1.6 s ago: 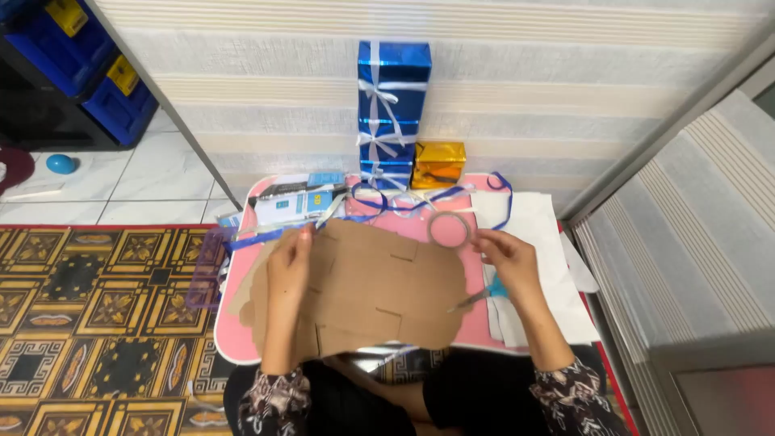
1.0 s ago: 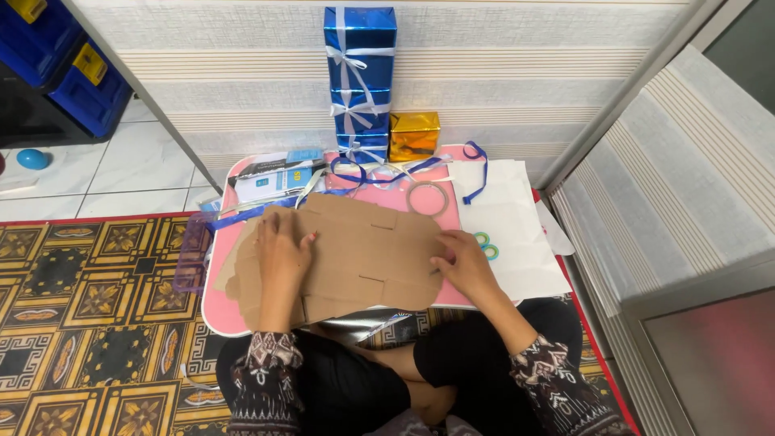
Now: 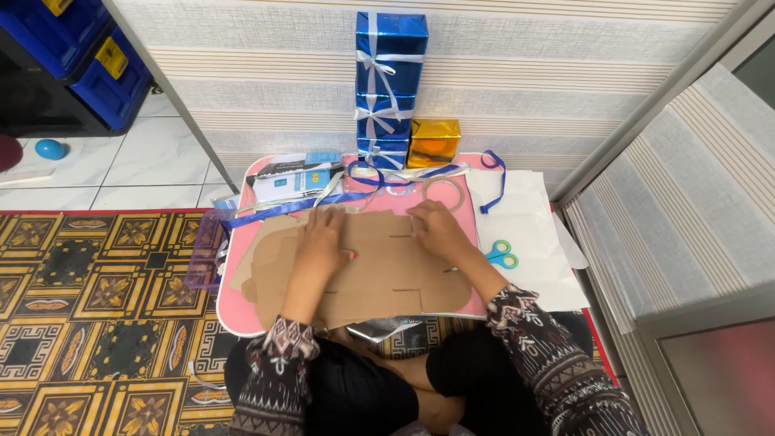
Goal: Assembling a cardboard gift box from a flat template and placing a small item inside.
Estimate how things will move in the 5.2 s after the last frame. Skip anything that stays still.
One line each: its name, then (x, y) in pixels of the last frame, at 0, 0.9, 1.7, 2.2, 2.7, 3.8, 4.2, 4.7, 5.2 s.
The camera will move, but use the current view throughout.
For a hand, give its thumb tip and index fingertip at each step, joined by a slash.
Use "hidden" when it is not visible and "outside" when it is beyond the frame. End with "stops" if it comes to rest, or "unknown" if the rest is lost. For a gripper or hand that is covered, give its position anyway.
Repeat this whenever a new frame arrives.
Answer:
scissors with blue and green handles: (489, 258) (489, 258) (489, 258) (489, 258) (489, 258) (489, 258) (489, 258) (480, 236) (498, 241)
left hand: (353, 257)/(343, 211) (357, 265)/(358, 239) (372, 284)/(355, 240) (371, 247)/(377, 215) (372, 239)/(373, 238) (391, 277)/(376, 254) stops
right hand: (415, 237)/(407, 212) (395, 247)/(380, 237) (386, 278)/(378, 247) (434, 235)/(422, 208) (424, 247)/(412, 217) (439, 234)/(428, 211) (454, 240)/(439, 224) (471, 236)/(473, 229) (441, 234)/(438, 221)

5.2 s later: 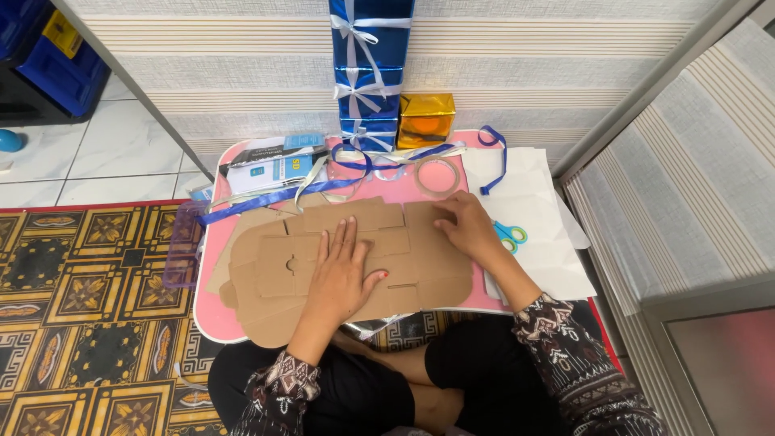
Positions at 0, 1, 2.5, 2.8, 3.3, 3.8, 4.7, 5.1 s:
left hand: (387, 272)/(369, 248) (389, 271)/(372, 242) (298, 269)/(281, 225) (292, 261)/(264, 230) (292, 264)/(283, 234) (350, 282)/(317, 246) (302, 270)/(281, 248) (360, 281)/(347, 246)
right hand: (438, 223)/(433, 208) (431, 267)/(426, 246) (386, 275)/(372, 244) (386, 275)/(373, 244) (386, 275)/(373, 244) (386, 276)/(372, 245) (378, 220)/(372, 212) (381, 215)/(373, 207)

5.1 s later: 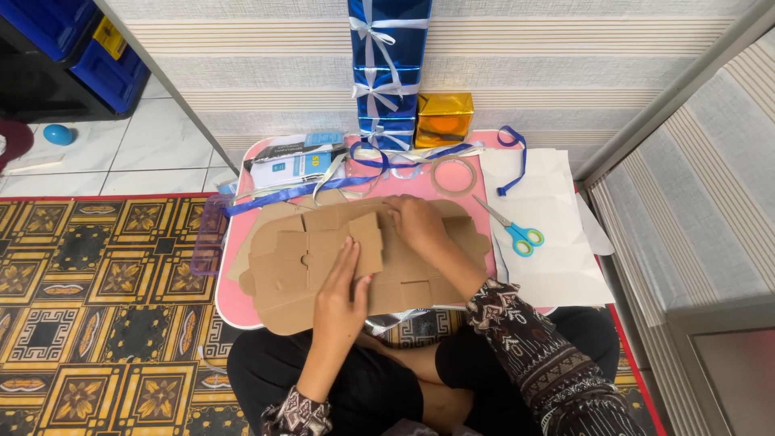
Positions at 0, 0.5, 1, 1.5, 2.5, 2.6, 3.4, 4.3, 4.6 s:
left hand: (369, 275)/(358, 241) (387, 284)/(376, 256) (350, 268)/(346, 225) (313, 259)/(264, 228) (377, 275)/(371, 277) (376, 267)/(373, 269) (378, 261)/(386, 264) (406, 300)/(398, 261) (406, 291)/(404, 241)
right hand: (393, 212)/(386, 204) (396, 212)/(391, 204) (402, 217)/(386, 207) (408, 246)/(383, 237) (409, 230)/(387, 225) (409, 230)/(387, 227) (409, 233)/(389, 228) (454, 219)/(433, 196) (468, 255)/(458, 209)

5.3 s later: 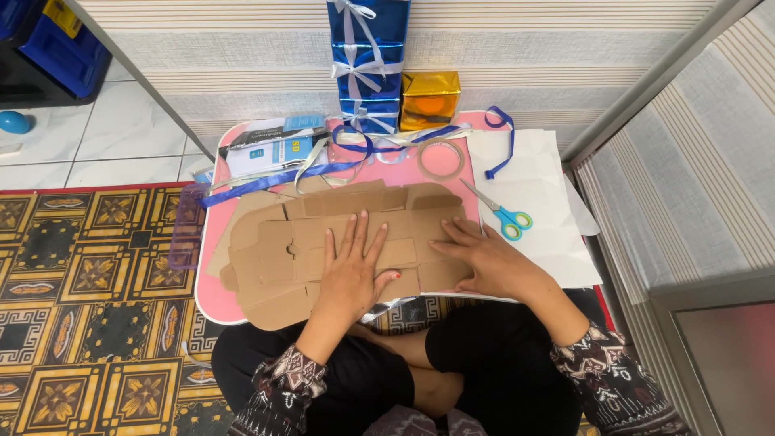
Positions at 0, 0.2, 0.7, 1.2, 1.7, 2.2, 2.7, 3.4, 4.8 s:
left hand: (400, 273)/(384, 227) (400, 274)/(384, 227) (401, 274)/(385, 227) (396, 273)/(384, 238) (373, 290)/(378, 262) (379, 295)/(383, 261) (392, 297)/(389, 259) (397, 299)/(391, 261) (371, 285)/(372, 260)
right hand: (459, 290)/(434, 244) (460, 285)/(437, 248) (451, 249)/(456, 223) (453, 240)/(464, 193) (470, 214)/(470, 209) (458, 210)/(459, 193) (457, 167)/(442, 188) (445, 253)/(429, 205) (408, 270)/(401, 234)

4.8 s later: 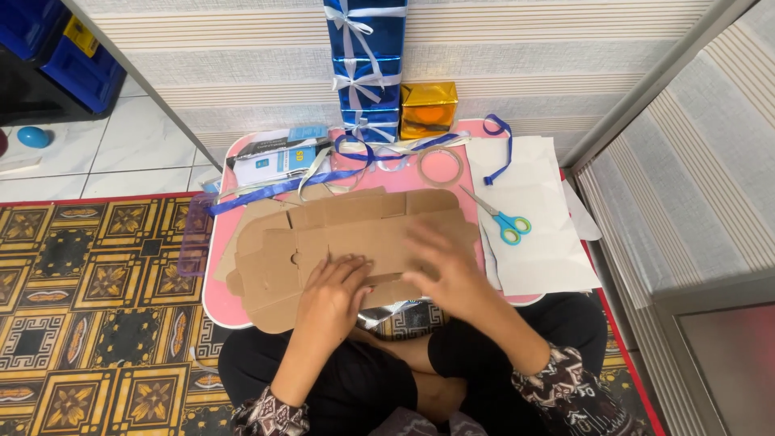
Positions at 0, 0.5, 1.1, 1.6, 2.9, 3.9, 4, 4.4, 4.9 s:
left hand: (370, 291)/(372, 266) (285, 260)/(263, 249) (275, 261)/(262, 244) (280, 264)/(271, 250) (333, 237)/(354, 227) (375, 239)/(363, 208) (374, 239)/(364, 208) (372, 241)/(362, 204) (380, 243)/(366, 205)
right hand: (407, 276)/(399, 241) (391, 301)/(373, 276) (400, 284)/(374, 275) (379, 268)/(382, 272) (383, 268)/(386, 250) (402, 271)/(409, 242) (421, 269)/(425, 256) (419, 299)/(419, 270) (394, 284)/(396, 254)

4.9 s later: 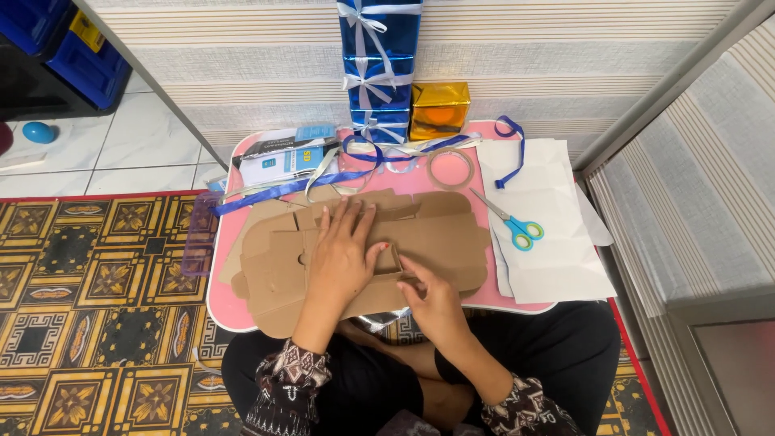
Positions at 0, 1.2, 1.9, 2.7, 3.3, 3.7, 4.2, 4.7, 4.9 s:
left hand: (388, 245)/(374, 206) (384, 240)/(376, 206) (383, 239)/(376, 206) (378, 234)/(372, 212) (279, 270)/(281, 262) (336, 287)/(329, 260) (343, 288)/(343, 265) (338, 266)/(322, 235) (313, 229)/(310, 195)
right hand: (401, 286)/(403, 256) (411, 219)/(404, 213) (393, 219)/(389, 212) (407, 253)/(406, 237) (401, 252)/(406, 234) (398, 254)/(401, 237) stops

